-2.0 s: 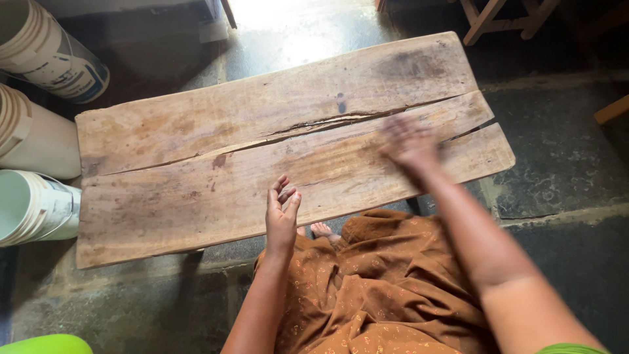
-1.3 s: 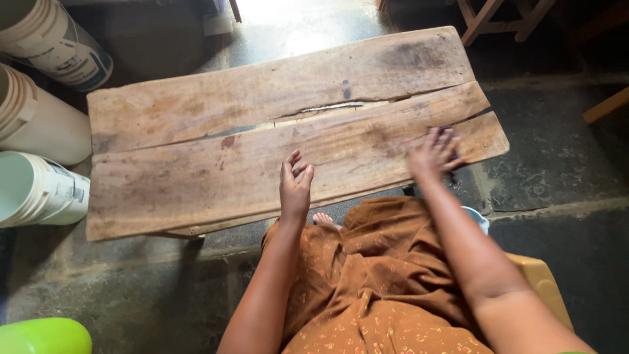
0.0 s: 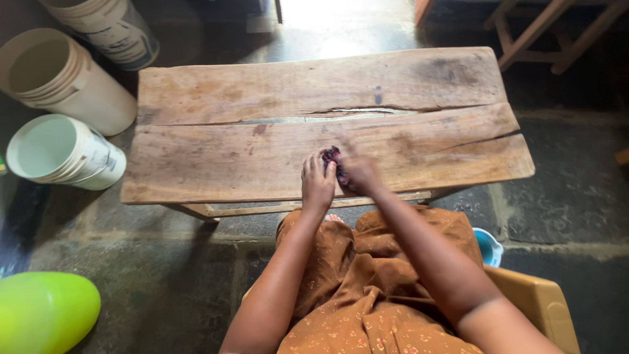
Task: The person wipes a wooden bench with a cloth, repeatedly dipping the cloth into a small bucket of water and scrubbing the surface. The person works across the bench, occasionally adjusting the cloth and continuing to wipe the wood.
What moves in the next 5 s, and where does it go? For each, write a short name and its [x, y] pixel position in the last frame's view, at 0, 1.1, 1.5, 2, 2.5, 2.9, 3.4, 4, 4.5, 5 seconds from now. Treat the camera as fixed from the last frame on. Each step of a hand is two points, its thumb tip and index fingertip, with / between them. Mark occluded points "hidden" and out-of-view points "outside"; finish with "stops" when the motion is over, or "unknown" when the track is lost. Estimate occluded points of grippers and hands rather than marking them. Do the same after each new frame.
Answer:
dark maroon cloth: [335, 163] [248, 145] [295, 144] [207, 160] [301, 165] [217, 173] [195, 152] [125, 147] [174, 150] [207, 148]
left hand: [334, 163]/[320, 150] [235, 148]/[217, 130] [314, 138]/[298, 123] [226, 147]/[213, 129] [303, 171]/[298, 143] [230, 167]/[225, 150] [221, 142]/[200, 127] [135, 144]/[118, 140] [192, 143]/[176, 126] [217, 138]/[214, 120]
right hand: [343, 157]/[345, 137] [400, 148]/[416, 130] [402, 149]/[418, 131] [402, 148]/[417, 129] stops

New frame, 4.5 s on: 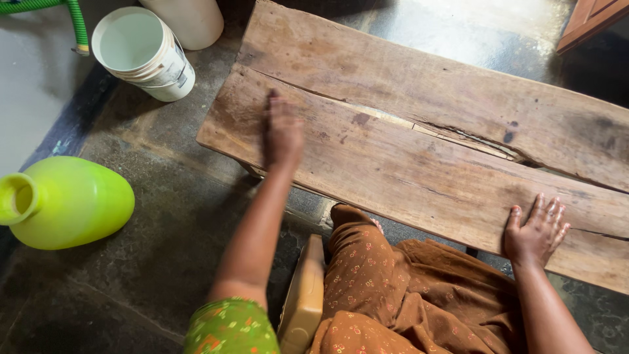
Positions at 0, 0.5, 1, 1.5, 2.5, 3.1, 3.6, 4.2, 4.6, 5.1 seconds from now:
dark maroon cloth: [273, 116] [304, 124] [212, 114] [417, 176] [455, 160] [419, 198] [513, 237] [453, 225] [447, 239] [524, 235]
left hand: [294, 115]/[285, 90] [319, 117]/[323, 96] [238, 120]/[234, 100] [414, 211]/[424, 196] [468, 194]/[473, 175] [430, 189]/[442, 182] [484, 237]/[491, 219] [452, 226]/[460, 199] [466, 238]/[457, 208] [452, 210]/[439, 170]
right hand: [516, 208]/[545, 193] [516, 206]/[545, 192] [516, 207]/[545, 192] [520, 211]/[548, 195] [518, 214]/[545, 200] [511, 231]/[530, 217] [529, 253]/[529, 237] [453, 250]/[455, 234] [478, 242]/[466, 235] [529, 226]/[525, 197]

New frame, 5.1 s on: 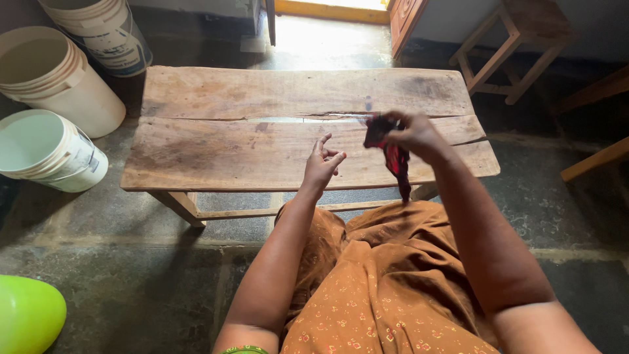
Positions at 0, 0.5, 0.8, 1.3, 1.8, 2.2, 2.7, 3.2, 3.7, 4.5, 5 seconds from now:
dark maroon cloth: [389, 146] [364, 163] [364, 162] [329, 145] [428, 151] [349, 170] [476, 174] [457, 180] [487, 182] [472, 223] [427, 246]
cracked wooden bench: [311, 128] [311, 128] [311, 128] [311, 128] [311, 128] [311, 128] [318, 129] [331, 133] [339, 129] [319, 134] [319, 134]
left hand: [346, 154]/[330, 134] [318, 139]/[294, 127] [321, 138]/[298, 126] [319, 144]/[297, 129] [323, 142]/[300, 127] [303, 138]/[290, 130] [193, 175]/[180, 193] [205, 179]/[204, 183] [213, 174]/[189, 189] [422, 155]/[419, 134] [418, 160]/[419, 139]
right hand: [388, 137]/[379, 122] [392, 144]/[394, 132] [342, 176]/[349, 151] [309, 153]/[309, 130] [403, 145]/[418, 136] [340, 189]/[340, 167] [462, 171]/[492, 171] [465, 177]/[465, 184] [498, 179]/[505, 187] [471, 220]/[472, 222] [431, 245]/[431, 238]

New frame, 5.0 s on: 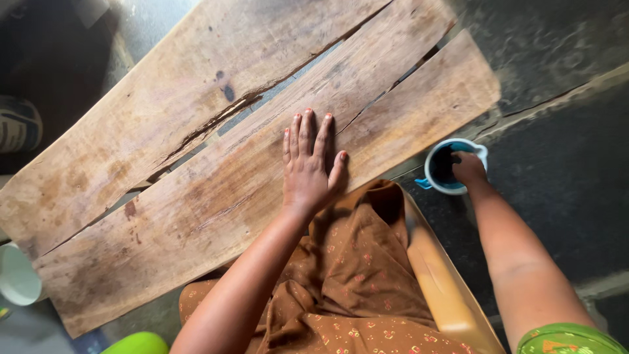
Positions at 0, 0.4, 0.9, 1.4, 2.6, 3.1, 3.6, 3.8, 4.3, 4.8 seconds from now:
dark maroon cloth: [447, 164] [446, 169] [452, 177] [448, 173] [492, 138] [253, 20] [237, 10] [215, 29] [244, 45] [148, 138]
left hand: [342, 153]/[325, 114] [343, 151]/[327, 111] [342, 152]/[325, 112] [343, 152]/[327, 112] [340, 148]/[322, 114] [229, 185]/[210, 162] [241, 186]/[218, 165] [242, 185]/[220, 164] [241, 186]/[218, 164] [248, 185]/[218, 167]
right hand: [452, 161]/[450, 147] [432, 166]/[437, 160] [451, 165]/[448, 159] [442, 156]/[450, 169] [489, 131]/[481, 120] outside outside [189, 11]/outside outside [163, 167]/[144, 145]

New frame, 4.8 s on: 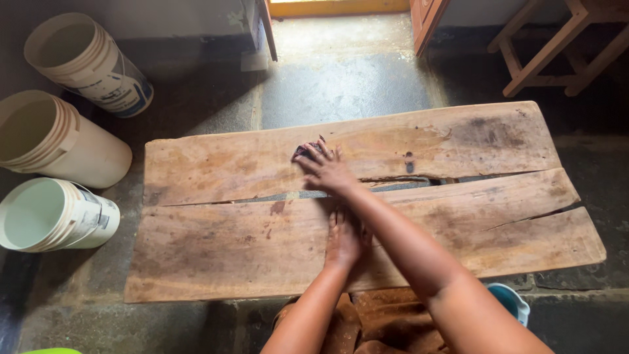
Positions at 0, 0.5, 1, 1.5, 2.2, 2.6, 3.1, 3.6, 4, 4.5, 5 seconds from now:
dark maroon cloth: [309, 153] [503, 122] [405, 153] [416, 144] [531, 109] [532, 150] [340, 167] [340, 166] [360, 143] [214, 151] [384, 123]
left hand: [369, 228]/[352, 202] [365, 225]/[356, 200] [364, 220]/[356, 195] [365, 222]/[357, 196] [364, 226]/[357, 199] [366, 224]/[358, 198] [371, 220]/[362, 196] [367, 207]/[359, 183] [383, 161]/[374, 140] [229, 158]/[221, 141] [387, 140]/[400, 126]
right hand: [302, 178]/[297, 156] [486, 126]/[504, 112] [414, 167]/[400, 153] [409, 156]/[405, 138] [517, 118]/[525, 102] [513, 151]/[527, 138] [346, 161]/[345, 143] [417, 184]/[435, 162] stops

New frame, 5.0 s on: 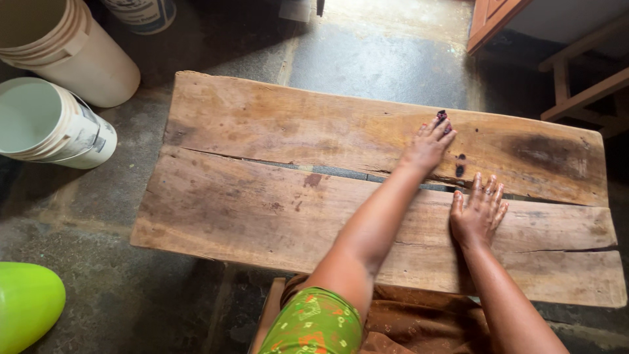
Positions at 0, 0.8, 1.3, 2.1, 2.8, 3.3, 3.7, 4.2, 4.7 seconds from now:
dark maroon cloth: [441, 121] [390, 149] [204, 109] [180, 77] [240, 121] [183, 124] [323, 178] [161, 182] [228, 182]
left hand: [438, 140]/[455, 129] [393, 164]/[397, 137] [234, 109]/[220, 95] [188, 84]/[186, 71] [241, 123]/[238, 116] [198, 128]/[194, 108] [305, 191]/[318, 169] [207, 193]/[195, 168] [232, 177]/[227, 164]
right hand: [457, 193]/[481, 173] [459, 193]/[484, 174] [463, 193]/[487, 172] [463, 191]/[488, 170] [462, 193]/[486, 173] [463, 194]/[487, 174] [464, 195]/[488, 173] [454, 223]/[474, 200] [455, 227]/[475, 204]

